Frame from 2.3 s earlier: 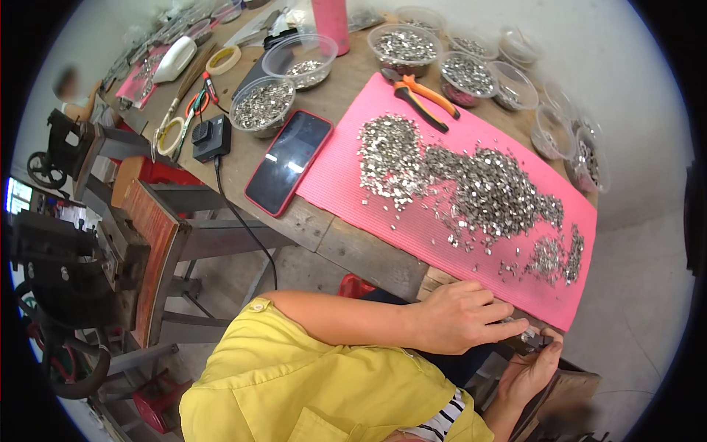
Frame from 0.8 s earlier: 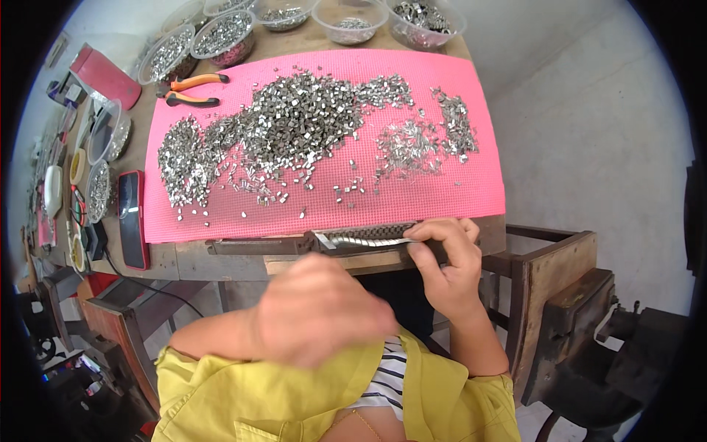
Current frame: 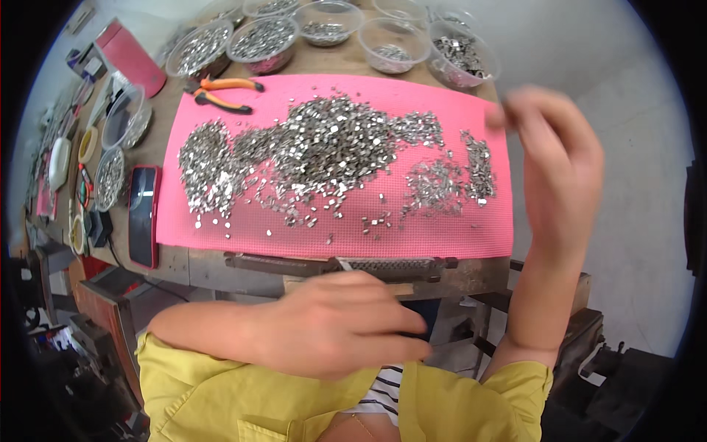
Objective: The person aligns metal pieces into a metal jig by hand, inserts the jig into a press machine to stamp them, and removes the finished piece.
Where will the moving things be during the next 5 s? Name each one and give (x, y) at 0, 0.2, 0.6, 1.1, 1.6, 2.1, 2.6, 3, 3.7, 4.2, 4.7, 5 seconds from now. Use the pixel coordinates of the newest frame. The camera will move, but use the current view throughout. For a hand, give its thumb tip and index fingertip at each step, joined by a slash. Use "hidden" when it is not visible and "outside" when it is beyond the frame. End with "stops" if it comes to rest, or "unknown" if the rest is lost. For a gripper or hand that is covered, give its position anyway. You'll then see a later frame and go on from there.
small silver metal piece: hidden hidden hidden hidden hidden hidden hidden hidden (467, 234) (446, 260) hidden hidden
left hand: (388, 347)/(415, 349) (331, 296)/(358, 300) (366, 253)/(390, 256) (409, 104)/(402, 100) (406, 109)/(398, 105) (394, 237)/(396, 233) (396, 238)/(395, 229) (396, 246)/(398, 240) (372, 258)/(376, 252) (390, 269)/(397, 263) (401, 272)/(412, 265) (406, 274)/(410, 267)

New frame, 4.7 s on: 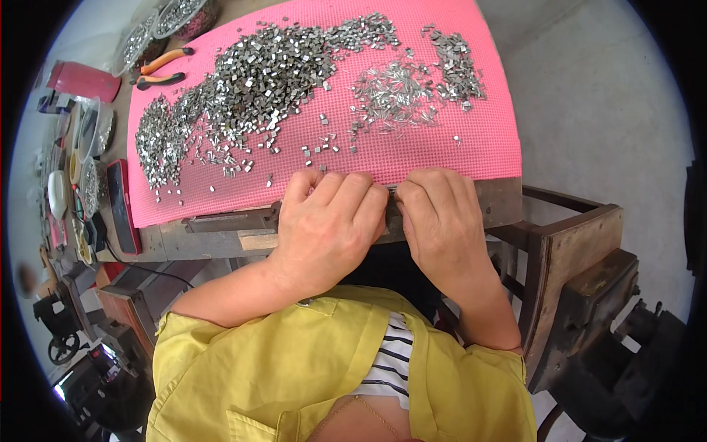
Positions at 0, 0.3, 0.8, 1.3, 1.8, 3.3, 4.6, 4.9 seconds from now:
small silver metal piece: hidden hidden hidden (376, 50) (384, 50) (406, 190) hidden hidden
left hand: (370, 207)/(377, 196) (374, 208)/(374, 199) (332, 79)/(329, 64) (335, 59)/(332, 57) (349, 56)/(336, 50) (347, 201)/(344, 189) (206, 192)/(197, 182) (182, 199)/(177, 189)
right hand: (404, 208)/(398, 188) (402, 208)/(399, 187) (417, 107)/(422, 97) (382, 48)/(388, 48) (392, 50)/(394, 48) (412, 191)/(412, 184) outside (249, 328)/(230, 343)

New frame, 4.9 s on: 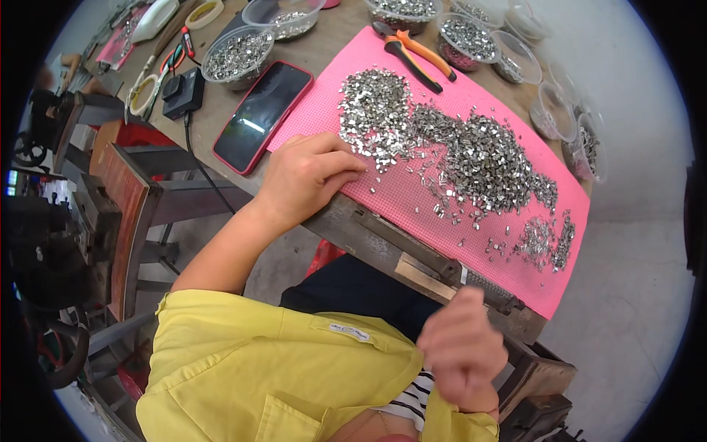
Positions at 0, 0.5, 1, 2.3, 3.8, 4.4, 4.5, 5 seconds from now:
left hand: (348, 173)/(358, 164) (364, 174)/(369, 167) (363, 184)/(370, 177) (450, 274)/(460, 271) (328, 148)/(331, 137) (337, 161)/(339, 151) (337, 160)/(341, 148) (339, 165)/(340, 156)
right hand: (428, 344)/(426, 354) (423, 215)/(427, 210) (435, 223)/(441, 216) (476, 291)/(485, 280) (448, 239)/(450, 228) (412, 225)/(388, 200) (418, 235)/(395, 212) (412, 198)/(413, 187)

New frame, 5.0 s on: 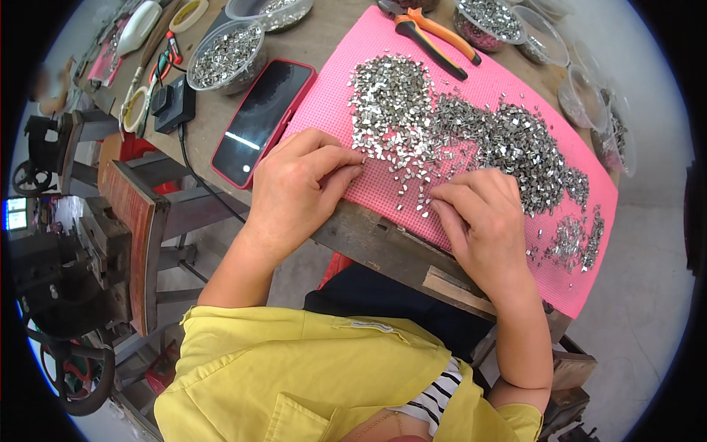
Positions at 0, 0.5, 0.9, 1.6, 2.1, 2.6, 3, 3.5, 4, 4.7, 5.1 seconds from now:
small silver metal piece: hidden hidden hidden hidden hidden (489, 224) (515, 296) (506, 285) hidden hidden hidden
small silver metal piece: hidden hidden hidden hidden hidden (378, 167) (489, 276) hidden hidden hidden hidden
left hand: (354, 171)/(355, 161) (344, 177)/(345, 165) (384, 184)/(388, 170) (339, 159)/(341, 141) (352, 159)/(357, 148) (366, 170)/(366, 162) (473, 269)/(485, 265) (485, 287)/(499, 284) (483, 284)/(505, 279) (343, 180)/(314, 114) (315, 179)/(318, 150)
right hand: (439, 205)/(440, 194) (418, 181)/(417, 174) (420, 172)/(421, 174) (418, 176)/(417, 176) (413, 174)/(416, 173) (495, 233)/(500, 228) (516, 299)/(524, 296) (502, 300)/(514, 291) (504, 303)/(515, 292) outside unknown

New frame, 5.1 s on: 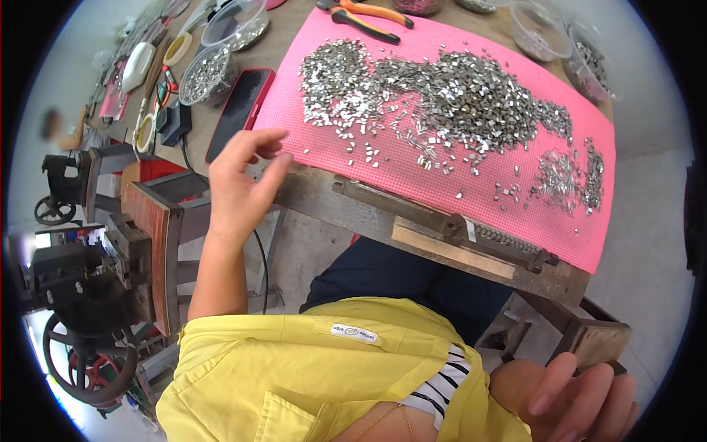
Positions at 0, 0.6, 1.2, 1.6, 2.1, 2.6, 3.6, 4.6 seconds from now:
long dark metal jig: (455, 229) (455, 229) (455, 229) (455, 229) (455, 229) (455, 229) (494, 238) (459, 243)
left hand: (283, 156)/(280, 131) (303, 155)/(308, 147) (290, 151)/(286, 144) (367, 172)/(366, 165) (467, 229)/(467, 220) (486, 243)/(499, 239) (397, 225)/(429, 198) (389, 239)/(404, 236)

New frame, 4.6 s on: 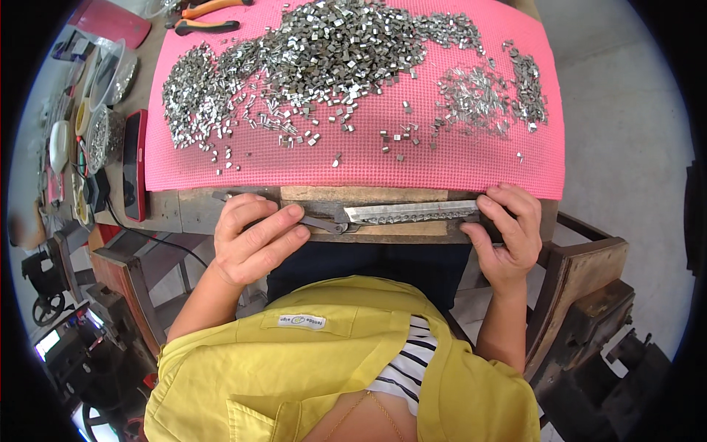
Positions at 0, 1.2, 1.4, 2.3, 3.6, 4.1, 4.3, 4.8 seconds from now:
long dark metal jig: (359, 215) (340, 202) stops
small silver metal piece: hidden hidden hidden hidden (301, 165) (302, 167) (310, 174) (331, 193)
left hand: (296, 230)/(302, 224) (318, 152)/(310, 147) (312, 157)/(307, 151) (309, 141)/(314, 131) (287, 175)/(287, 159) (287, 176)/(288, 162) (284, 170)/(287, 164) (305, 193)/(304, 183)
right hand: (459, 224)/(479, 199) (364, 132)/(364, 125) (361, 134)/(362, 134) (351, 151)/(352, 145) (328, 155)/(334, 154) (327, 155)/(333, 153) (325, 153)/(331, 150) (417, 189)/(421, 174)

